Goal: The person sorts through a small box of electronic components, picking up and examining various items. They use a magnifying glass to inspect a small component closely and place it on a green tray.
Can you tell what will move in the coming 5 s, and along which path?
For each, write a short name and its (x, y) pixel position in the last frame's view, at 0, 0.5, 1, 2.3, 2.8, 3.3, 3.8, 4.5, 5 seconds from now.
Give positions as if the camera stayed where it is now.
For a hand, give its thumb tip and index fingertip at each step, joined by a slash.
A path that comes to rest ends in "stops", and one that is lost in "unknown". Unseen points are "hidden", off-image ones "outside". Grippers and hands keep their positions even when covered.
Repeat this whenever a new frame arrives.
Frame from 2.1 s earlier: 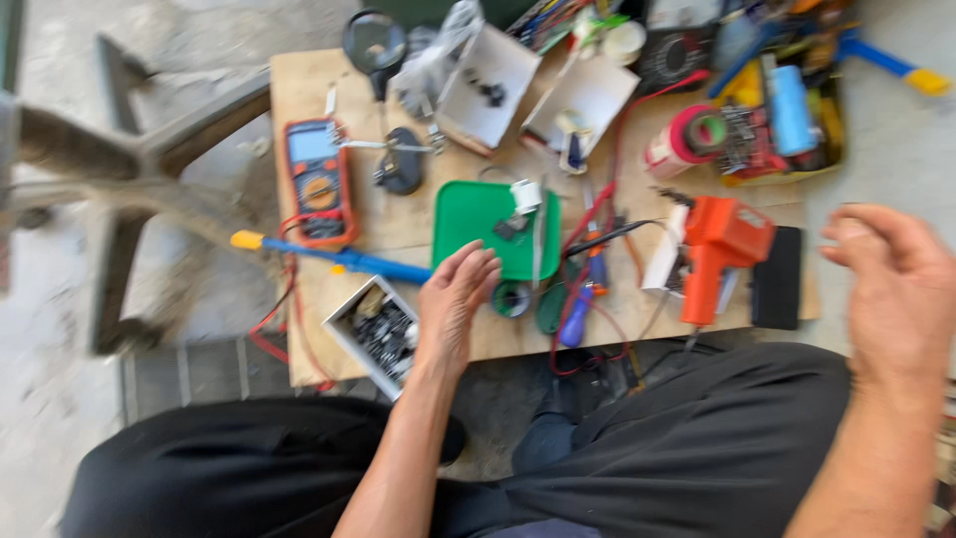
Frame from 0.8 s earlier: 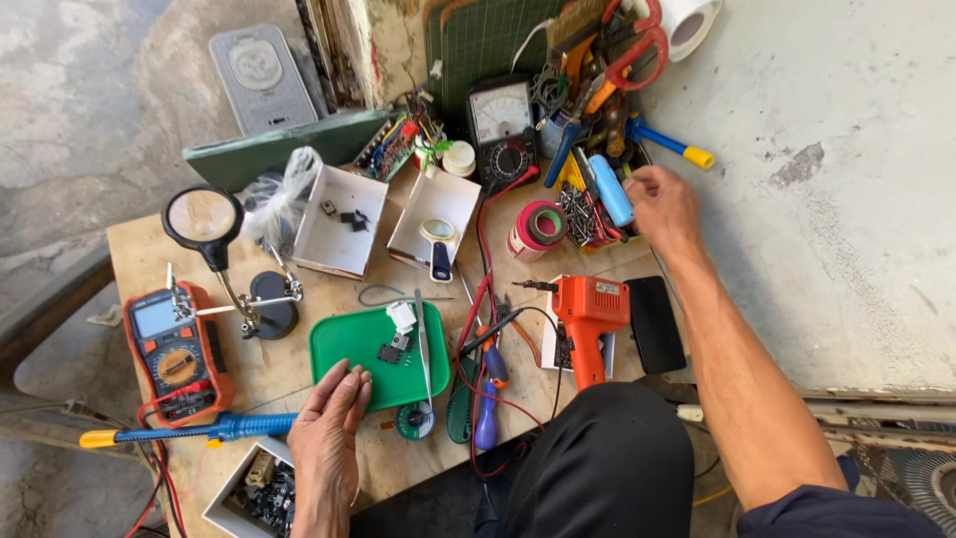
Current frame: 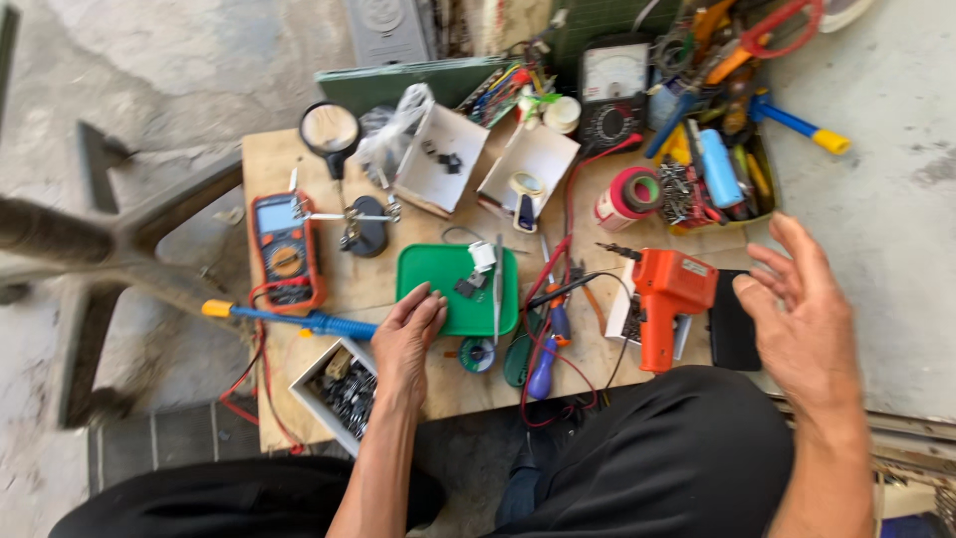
cream handheld magnifying glass with blue handle: (526, 199) (526, 199) (526, 199) (526, 199) (526, 199) (538, 185) (500, 235) (491, 295) (442, 318)
left hand: (437, 300)/(425, 285) (442, 298)/(434, 283) (443, 299)/(436, 282) (443, 296)/(434, 282) (443, 292)/(435, 278) (438, 292)/(432, 279) (443, 299)/(441, 284) (436, 290)/(438, 268) (445, 287)/(446, 275)
right hand: (740, 283)/(783, 219) (545, 349)/(553, 301) (516, 348)/(520, 308) (668, 182)/(677, 170) (640, 178)/(643, 163) (531, 215)/(547, 183) (508, 276)/(497, 268) (477, 313)/(465, 305) (436, 328)/(425, 332)

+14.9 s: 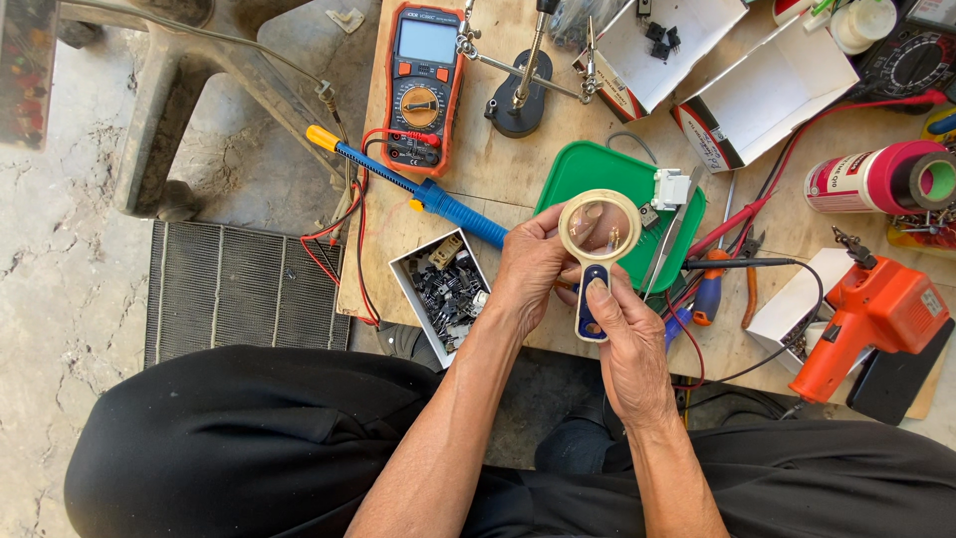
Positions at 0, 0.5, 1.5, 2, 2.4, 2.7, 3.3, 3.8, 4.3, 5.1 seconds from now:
cream handheld magnifying glass with blue handle: (596, 265) (595, 264) (614, 263) (776, 305) (754, 316) (728, 311) (717, 312) (730, 318) (731, 323) (675, 315)
tiny black electronic component: (592, 214) (591, 213) (597, 197) stops
tiny black electronic component: hidden hidden hidden hidden hidden hidden hidden hidden (566, 214) (599, 262)
left hand: (595, 216)/(593, 211) (592, 217)/(592, 210) (596, 217)/(595, 205) (592, 201)/(588, 179) (558, 188)/(582, 188) (551, 194)/(577, 189) (592, 235)/(634, 211) (599, 245)/(632, 215) (565, 219)/(563, 213) (594, 269)/(585, 243)
right hand: (591, 277)/(567, 267) (589, 278)/(566, 267) (609, 281)/(586, 266) (769, 327)/(727, 301) (750, 343)/(726, 314) (727, 334)/(708, 296) (715, 336)/(693, 297) (728, 339)/(704, 303) (731, 337)/(705, 308) (676, 324)/(654, 303)

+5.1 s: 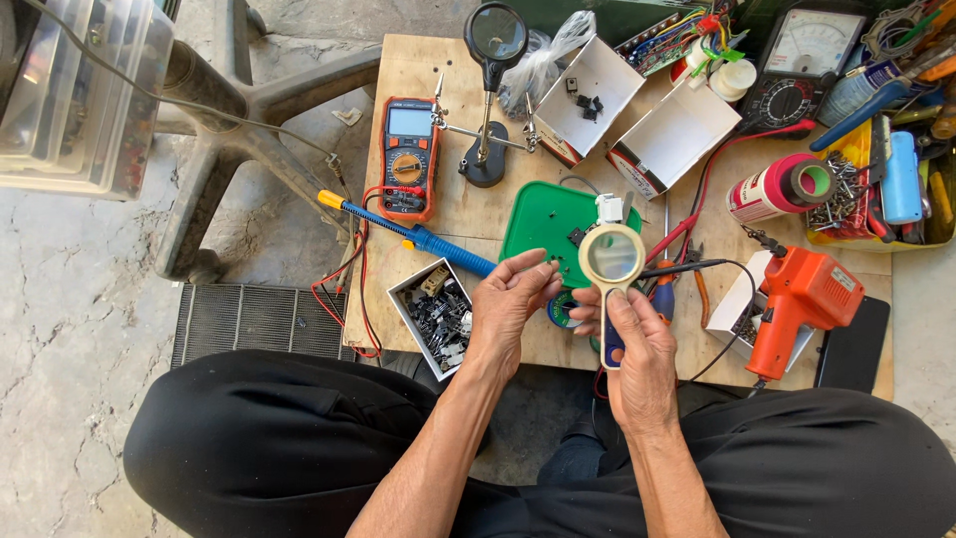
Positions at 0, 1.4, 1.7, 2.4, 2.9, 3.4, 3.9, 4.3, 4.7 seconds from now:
cream handheld magnifying glass with blue handle: (612, 291) (555, 309) (555, 309) (556, 310) (556, 310) (591, 298) (629, 297) (609, 291) (609, 292)
tiny black electronic component: (554, 265) (542, 276) (543, 277) (543, 277) (542, 278) (539, 270) (548, 277) (579, 307) (580, 313)
left hand: (550, 269)/(543, 253) (542, 262)/(531, 260) (542, 264)/(532, 260) (545, 268)/(533, 259) (545, 272)/(533, 259) (538, 268)/(528, 256) (547, 276)/(536, 262) (577, 308)/(567, 284) (576, 309)/(569, 288)
right hand: (613, 297)/(596, 286) (552, 308)/(536, 294) (550, 308)/(537, 289) (550, 311)/(539, 287) (551, 312)/(540, 289) (590, 307)/(577, 290) (623, 297)/(614, 290) (584, 290)/(584, 309) (583, 291)/(588, 312)

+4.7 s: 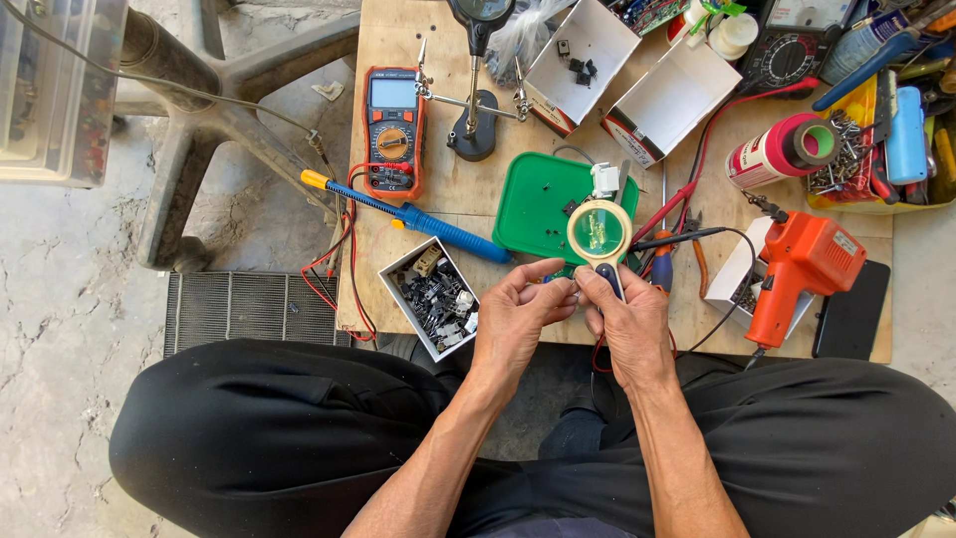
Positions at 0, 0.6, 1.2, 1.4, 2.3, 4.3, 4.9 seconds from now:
cream handheld magnifying glass with blue handle: (605, 265) (602, 270) (594, 266) (588, 259) (659, 234) (948, 169) (948, 169)
left hand: (570, 284)/(563, 262) (578, 293)/(578, 295) (575, 293)/(579, 298) (569, 287)/(571, 290) (534, 219)/(535, 232) (448, 226)/(469, 222) (502, 118)/(495, 119)
right hand: (578, 265)/(583, 285) (581, 276)/(589, 300) (575, 271)/(588, 305) (570, 268)/(583, 297) (640, 236)/(630, 243) outside (552, 105)/(540, 98)

